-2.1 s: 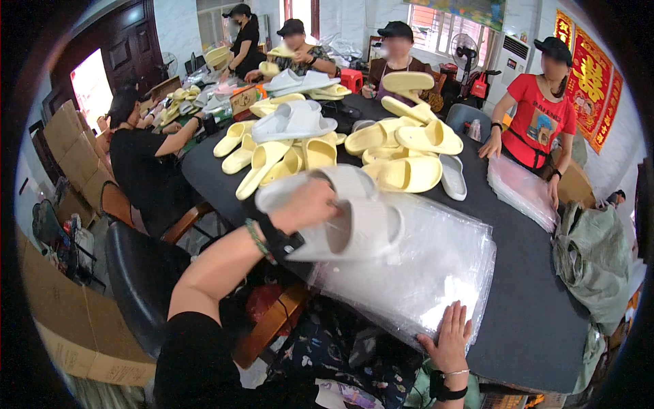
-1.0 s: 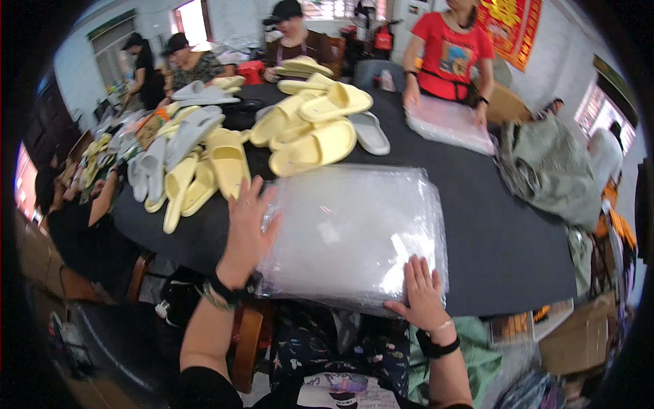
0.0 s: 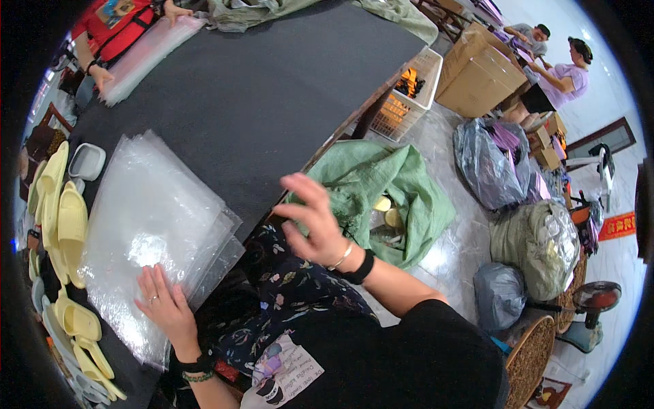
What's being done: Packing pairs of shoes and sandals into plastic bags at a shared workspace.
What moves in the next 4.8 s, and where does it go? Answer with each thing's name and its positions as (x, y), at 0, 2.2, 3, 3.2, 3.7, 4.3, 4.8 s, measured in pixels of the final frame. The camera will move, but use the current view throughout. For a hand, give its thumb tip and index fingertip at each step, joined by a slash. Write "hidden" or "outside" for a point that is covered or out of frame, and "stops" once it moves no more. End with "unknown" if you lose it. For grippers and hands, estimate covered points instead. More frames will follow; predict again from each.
green woven sack: (383, 199) (341, 209) (371, 199) (362, 202) stops
pair of black slippers: hidden hidden (354, 167) (354, 167) (344, 176) (344, 168) (360, 200)
bagged yellow slippers: (384, 204) (384, 204) (384, 204) (384, 204) (366, 196) (361, 181) (388, 206)
left hand: (175, 286)/(155, 267) (274, 170)/(290, 125) (286, 173)/(299, 127) (284, 173)/(298, 128) (296, 171)/(308, 121) (293, 176)/(311, 122) (293, 172)/(303, 129)
right hand: (290, 223)/(280, 207) (292, 271)/(304, 264) (325, 166)/(327, 157) (354, 178)/(356, 176) (344, 193)/(359, 215) (338, 187)/(345, 192) (368, 220)/(373, 219)

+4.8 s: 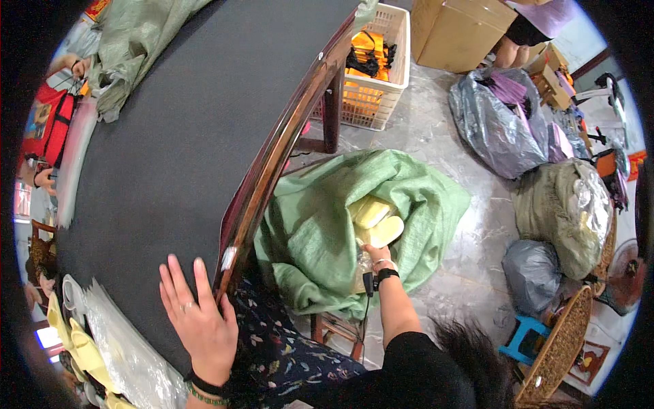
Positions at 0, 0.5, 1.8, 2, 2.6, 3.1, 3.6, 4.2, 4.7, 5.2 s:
pair of black slippers: (340, 239) (372, 311) (64, 323) (57, 318) (74, 257) (64, 343) (147, 379) (147, 379) (144, 382) (135, 365)
clear plastic bag: hidden (370, 307) (67, 333) (59, 321) (72, 279) hidden outside (149, 383) (148, 374) (139, 358)
pair of yellow slippers: hidden (420, 244) (94, 160) (100, 177) stops
clear plastic bag: hidden (423, 248) (98, 157) (105, 174) stops
bagged yellow slippers: (380, 229) (443, 260) (141, 202) (166, 161) (91, 324) stops
bagged yellow slippers: (368, 212) (429, 240) (96, 129) (104, 111) stops
left hand: (215, 300)/(193, 260) (222, 305)/(196, 271) outside outside outside outside outside outside (136, 408)/(138, 405) outside/(132, 406)
right hand: (362, 246)/(370, 239) (432, 282)/(436, 268) (129, 142)/(155, 136) (159, 80)/(195, 34) (88, 234)/(85, 232) unknown

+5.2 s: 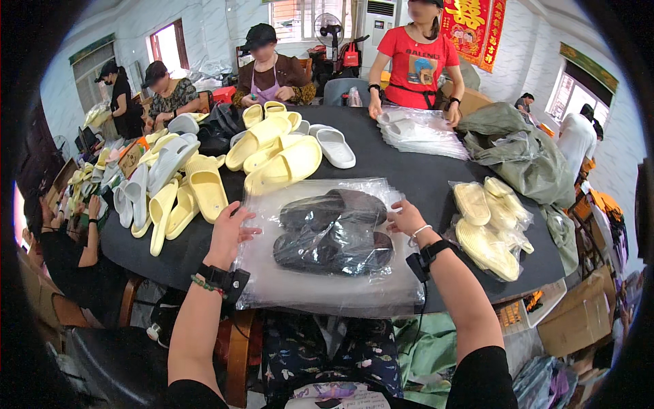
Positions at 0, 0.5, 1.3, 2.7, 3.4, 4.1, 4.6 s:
pair of black slippers: (333, 233) (333, 233) (335, 231) (335, 231) (330, 234) (213, 232) (259, 210)
left hand: (244, 207)/(240, 205) (248, 189)/(240, 185) (267, 248)/(283, 226) (270, 222)/(292, 213) (314, 237)/(318, 230) (198, 229)/(199, 223) (236, 207)/(231, 203)
right hand: (388, 214)/(391, 208) (380, 198)/(390, 191) (401, 266)/(385, 204) (391, 279)/(387, 215) (388, 279)/(383, 216) (390, 275)/(383, 215) (358, 291)/(367, 249)

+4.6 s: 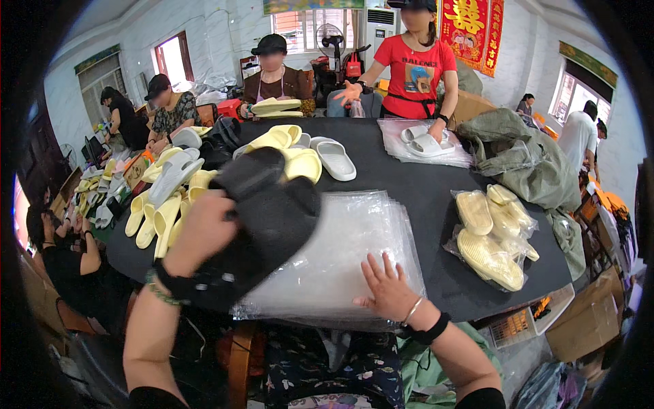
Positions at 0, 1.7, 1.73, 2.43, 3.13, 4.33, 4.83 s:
pair of black slippers: (255, 225) (280, 265) (279, 266) (179, 155) (178, 160) stops
pair of yellow slippers: (485, 215) (485, 215) (485, 215) (485, 215) (485, 215) (484, 194) (414, 219)
clear plastic bag: (487, 218) (487, 218) (487, 218) (487, 218) (487, 218) (490, 186) (409, 204)
left hand: (233, 221)/(228, 217) (279, 261)/(271, 255) (280, 262)/(271, 256) (184, 145)/(182, 125) (344, 291)/(339, 266) (332, 289)/(327, 266) (335, 286)/(336, 255)
right hand: (357, 304)/(366, 262) (355, 310)/(369, 272) (355, 310)/(370, 272) (357, 312)/(372, 273) (362, 314)/(374, 273) (530, 158)/(529, 157) (421, 122)/(407, 112)

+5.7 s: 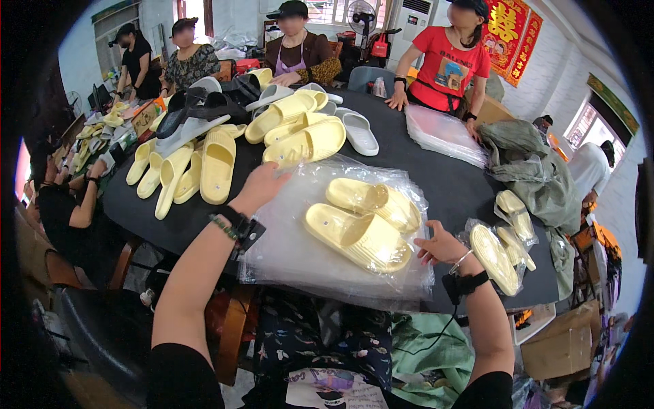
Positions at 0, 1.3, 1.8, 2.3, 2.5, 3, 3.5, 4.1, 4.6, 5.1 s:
pair of yellow slippers: (364, 223) (363, 222) (355, 223) (351, 226) (349, 224) (354, 218) (356, 218) (356, 218) (355, 223) (261, 218)
clear plastic bag: (349, 217) (354, 217) (346, 215) (338, 218) (335, 216) (343, 213) (340, 213) (345, 209) (341, 214) (340, 220)
left hand: (287, 177)/(277, 165) (280, 185)/(274, 167) (267, 173)/(265, 143) (254, 189)/(261, 184) (251, 194)/(257, 179) (250, 189)/(258, 180) (273, 212)/(281, 201) (318, 221)/(340, 202) (356, 218)/(351, 213) (252, 213)/(248, 210)
right hand: (415, 241)/(427, 227) (416, 210)/(429, 204) (423, 195)/(431, 183) (395, 198)/(399, 201) (398, 194)/(402, 196) (400, 188)/(410, 179) (409, 261)/(404, 199) (404, 267)/(403, 207) (408, 272)/(406, 211) unknown

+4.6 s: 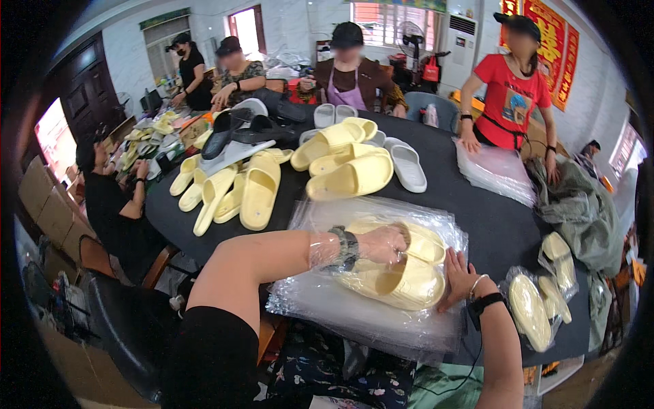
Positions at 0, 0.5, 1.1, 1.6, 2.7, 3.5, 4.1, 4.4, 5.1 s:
pair of yellow slippers: (393, 264) (298, 249) (238, 192) (416, 277) (312, 247) (302, 251) (226, 115) (228, 151) (228, 151)
left hand: (396, 258)/(392, 252) (290, 242)/(287, 238) (221, 189)/(222, 180) (421, 264)/(410, 257) (308, 239)/(297, 235) (310, 236)/(300, 234) (242, 114)/(236, 96) (342, 254)/(341, 223) (372, 324)/(376, 295)

